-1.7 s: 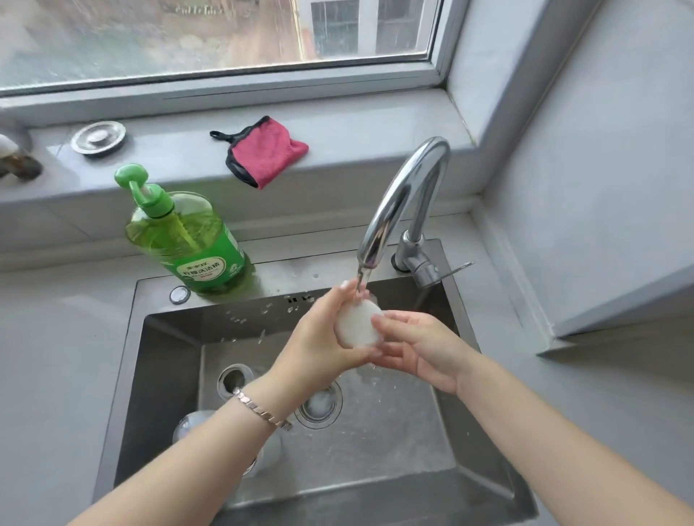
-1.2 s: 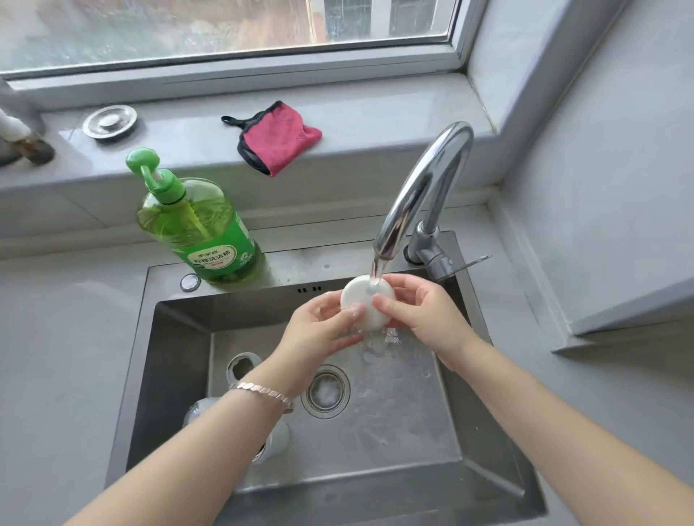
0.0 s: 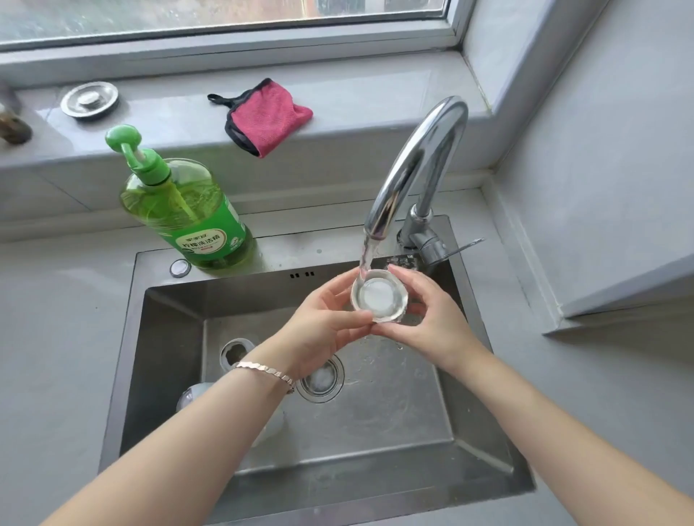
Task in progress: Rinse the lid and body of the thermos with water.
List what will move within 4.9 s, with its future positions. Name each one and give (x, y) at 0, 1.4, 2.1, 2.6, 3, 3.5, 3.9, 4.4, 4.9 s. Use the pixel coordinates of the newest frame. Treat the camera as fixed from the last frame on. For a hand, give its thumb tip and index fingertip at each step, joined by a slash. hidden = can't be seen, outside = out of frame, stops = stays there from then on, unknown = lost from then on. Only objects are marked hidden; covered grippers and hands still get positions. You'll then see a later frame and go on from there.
small round white lid: (380, 296) (365, 276) (84, 412) (64, 339) stops
tall white thermos body: (271, 425) (271, 425) (271, 425) (271, 425) (271, 425) (261, 423) (366, 353) (399, 299) (384, 310)
left hand: (375, 321)/(383, 271) (391, 298)/(363, 251) (106, 421)/(79, 384) (77, 345)/(45, 336) (152, 426)/(156, 385) (256, 437)/(248, 407) (344, 367)/(340, 332) (369, 264)/(363, 274) (350, 265)/(346, 289)
right hand: (365, 328)/(382, 263) (395, 341)/(392, 329) (265, 414)/(254, 415) (221, 408)/(211, 408) (247, 416)/(234, 413) (352, 445)/(344, 441) (356, 410)/(357, 325) (393, 322)/(395, 278) (369, 338)/(370, 291)

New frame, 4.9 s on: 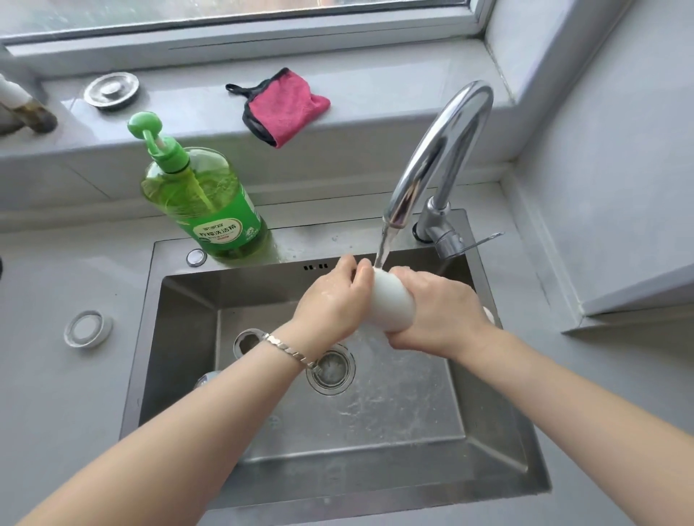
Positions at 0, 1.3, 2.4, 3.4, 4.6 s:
tall white thermos body: (399, 303) (370, 299) (343, 310) (388, 302) (396, 296)
left hand: (366, 255)/(362, 280) (314, 273)/(318, 278) (266, 287)/(283, 280) (407, 307)/(375, 249) (285, 380)/(289, 373)
right hand: (385, 330)/(386, 283) (402, 270)/(401, 279) (372, 265)/(361, 297) (359, 340)/(376, 286) (370, 323)/(387, 283)

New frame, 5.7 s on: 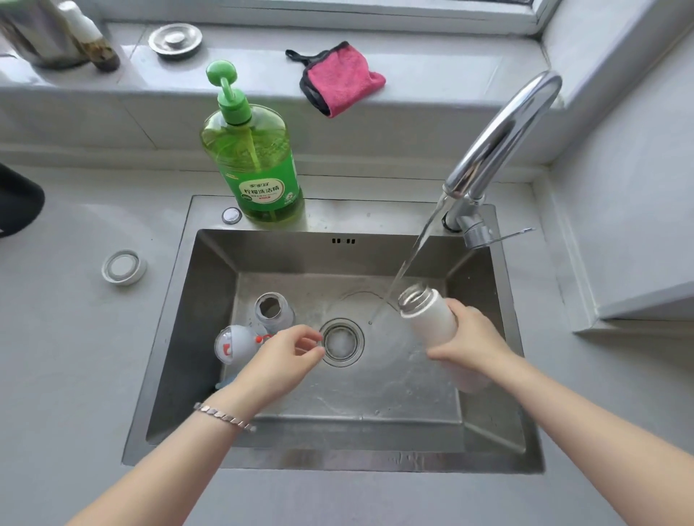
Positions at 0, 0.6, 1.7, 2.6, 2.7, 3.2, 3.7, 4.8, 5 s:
tall white thermos body: (439, 331) (411, 279) (377, 332) (406, 322) (410, 321) (424, 323) (415, 272) (425, 289) (433, 293)
left hand: (324, 346)/(325, 337) (422, 280)/(417, 238) (304, 286)/(337, 287) (307, 317)/(317, 323) (310, 337)/(315, 340) (404, 318)/(384, 299) (445, 279)/(430, 236) (309, 338)/(314, 330) (306, 337)/(310, 328)
right hand: (423, 354)/(429, 311) (392, 299)/(414, 254) (443, 316)/(438, 289) (396, 313)/(406, 278) (400, 314)/(410, 275) (470, 314)/(461, 319) (393, 296)/(423, 248) (397, 301)/(422, 262) (404, 303)/(431, 264)

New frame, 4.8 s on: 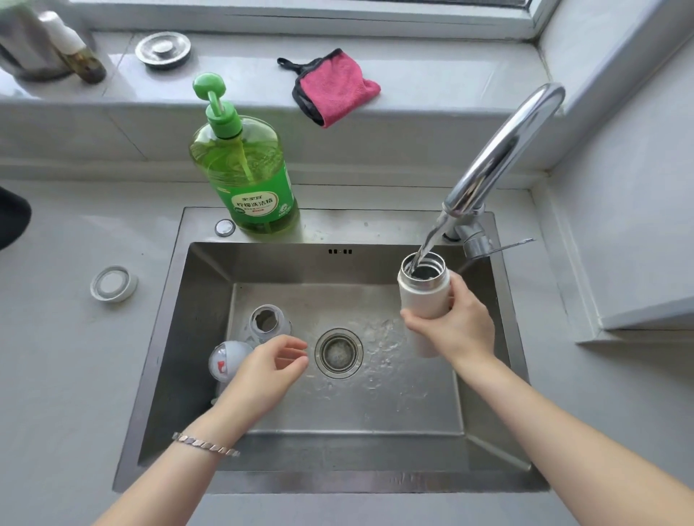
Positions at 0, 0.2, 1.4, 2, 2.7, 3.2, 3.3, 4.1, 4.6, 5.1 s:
tall white thermos body: (425, 300) (433, 305) (348, 370) (58, 308) (31, 344) stops
white domed lid with red strap: (229, 361) (229, 361) (229, 361) (229, 361) (229, 361) (237, 359) (231, 357) (410, 280) (408, 287) (423, 284)
left hand: (306, 358)/(311, 350) (303, 357)/(307, 349) (183, 404)/(179, 385) outside (96, 383)/(101, 340) (238, 376)/(234, 340) (236, 370)/(225, 341) (433, 310)/(419, 255) (424, 317)/(421, 260) (412, 249)/(431, 265)
right hand: (397, 318)/(422, 276) (404, 320)/(431, 278) (297, 417)/(307, 360) (105, 390)/(116, 325) (213, 399)/(220, 380) (325, 419)/(325, 404) (336, 417)/(335, 402) (401, 257)/(414, 264) (392, 261)/(413, 270) (443, 246)/(411, 262)

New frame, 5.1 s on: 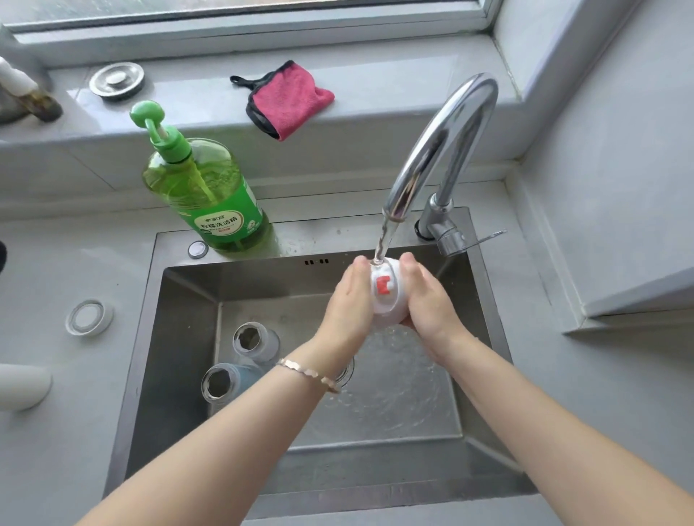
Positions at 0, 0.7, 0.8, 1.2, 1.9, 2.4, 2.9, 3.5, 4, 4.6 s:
white domed lid with red strap: (386, 291) (338, 299) (329, 297) (336, 289) (363, 272) (338, 287) (356, 271) (379, 280) (370, 277) (371, 288)
left hand: (370, 256)/(392, 270) (340, 263)/(344, 276) (324, 262)/(331, 274) (327, 255)/(338, 270) (359, 236)/(370, 249) (333, 250)/(342, 269) (382, 272)/(353, 249) (392, 322)/(382, 253) (384, 314)/(363, 254) (383, 320)/(363, 272)
right hand: (400, 249)/(372, 269) (356, 297)/(347, 271) (363, 282)/(356, 275) (390, 245)/(388, 276) (370, 266)/(392, 254) (359, 278)/(355, 266) (393, 267)/(389, 257) (402, 320)/(403, 258) (402, 278)/(391, 265) (404, 280)/(402, 272)

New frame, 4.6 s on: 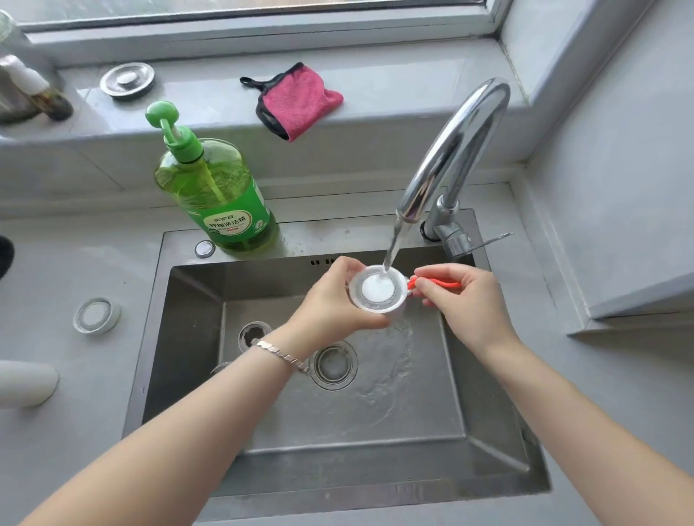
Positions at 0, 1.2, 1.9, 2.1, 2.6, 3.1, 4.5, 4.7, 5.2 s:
white domed lid with red strap: (378, 289) (390, 272) (377, 382) (316, 418) outside outside (45, 426) stops
light blue patterned thermos body: (220, 369) (220, 369) (220, 369) (220, 369) (220, 369) (220, 369) (314, 375) (375, 309) (411, 278)
left hand: (393, 319)/(372, 272) (386, 304)/(377, 248) (267, 434)/(266, 404) (253, 457)/(243, 412) (60, 475)/(18, 429) (55, 435)/(18, 406) (288, 379)/(273, 359) (337, 319)/(338, 291) (362, 258)/(372, 268)
right hand: (414, 280)/(412, 272) (385, 274)/(387, 247) (374, 396)/(381, 339) (323, 427)/(332, 353) (114, 504)/(101, 425) (201, 449)/(200, 434) (369, 356)/(370, 343) (407, 280)/(401, 281) (465, 239)/(451, 243)

